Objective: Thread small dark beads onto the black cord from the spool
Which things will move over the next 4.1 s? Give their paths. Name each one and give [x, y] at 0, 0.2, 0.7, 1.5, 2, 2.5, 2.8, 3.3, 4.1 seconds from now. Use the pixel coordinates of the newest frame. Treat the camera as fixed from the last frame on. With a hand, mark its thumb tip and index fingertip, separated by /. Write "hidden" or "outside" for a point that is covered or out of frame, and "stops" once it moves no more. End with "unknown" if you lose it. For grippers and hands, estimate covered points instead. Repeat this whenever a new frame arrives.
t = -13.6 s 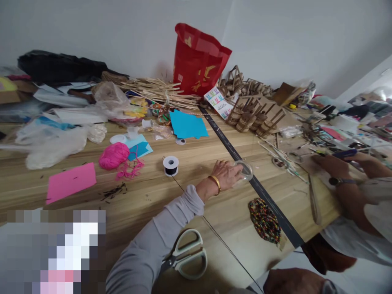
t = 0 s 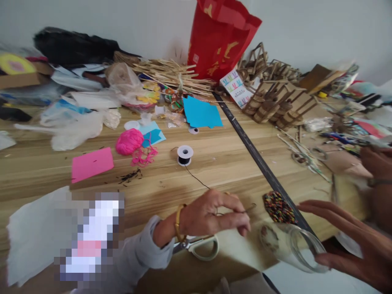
clear plastic jar with small beads: [292, 246] [293, 245] [289, 236] [264, 221] [238, 194] [235, 187] [235, 186] [234, 185] [229, 187]
black cord: [216, 204] [223, 193] [221, 197] [202, 190] [207, 192] [206, 193] [208, 175] [205, 165] [207, 161]
left hand: [250, 221]/[251, 239] [230, 204]/[231, 220] [213, 195]/[213, 207] [189, 173]/[194, 175] [197, 191]/[201, 178] [201, 184]/[203, 170] [207, 208]/[214, 191] [203, 186]/[209, 174] [188, 161]/[181, 147]
right hand: [310, 250]/[299, 208] [304, 264]/[289, 212] [303, 250]/[285, 213] [268, 242]/[263, 197] [240, 215]/[233, 175] [242, 206]/[230, 173] [243, 205]/[230, 174] [243, 202]/[229, 173] [239, 207]/[223, 176]

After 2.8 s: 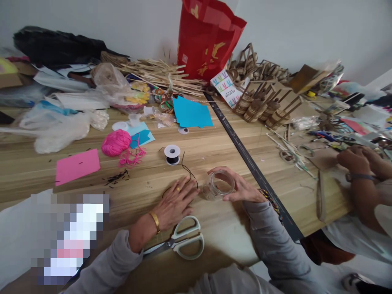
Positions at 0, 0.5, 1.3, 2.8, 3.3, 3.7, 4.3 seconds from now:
clear plastic jar with small beads: [217, 184] [217, 183] [212, 185] [192, 184] [170, 186] [165, 186] [165, 190]
black cord: [190, 174] [189, 164] [187, 160] stops
left hand: [192, 206]/[200, 190] [190, 185]/[196, 174] [175, 161]/[168, 147] [171, 183]/[173, 168] [152, 187]/[162, 181] [154, 191]/[158, 181] [164, 200]/[153, 178]
right hand: [224, 202]/[213, 173] [224, 199]/[212, 171] [220, 204]/[206, 175] [201, 200]/[190, 169] [182, 194]/[175, 166] [184, 193]/[174, 168] [183, 173]/[173, 175]

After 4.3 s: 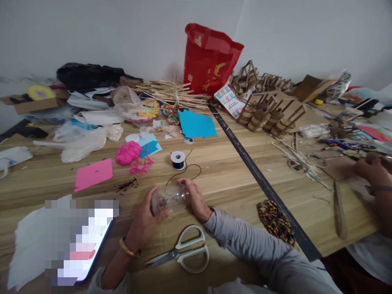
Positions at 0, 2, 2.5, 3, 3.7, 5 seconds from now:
left hand: [170, 207]/[160, 186] [168, 213]/[156, 188] [177, 206]/[167, 182] [174, 202]/[168, 181] [182, 203]/[175, 188] [185, 204]/[176, 190]

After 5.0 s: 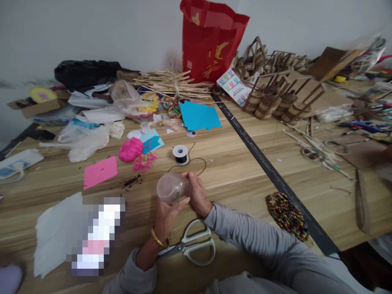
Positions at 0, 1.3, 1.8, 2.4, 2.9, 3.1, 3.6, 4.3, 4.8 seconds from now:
left hand: [189, 199]/[179, 185] [187, 197]/[179, 182] [186, 200]/[178, 185] [186, 200]/[178, 185] [184, 199]/[176, 182] [185, 199]/[177, 182] [186, 199]/[178, 185] [186, 200]/[175, 185] [187, 201]/[170, 174]

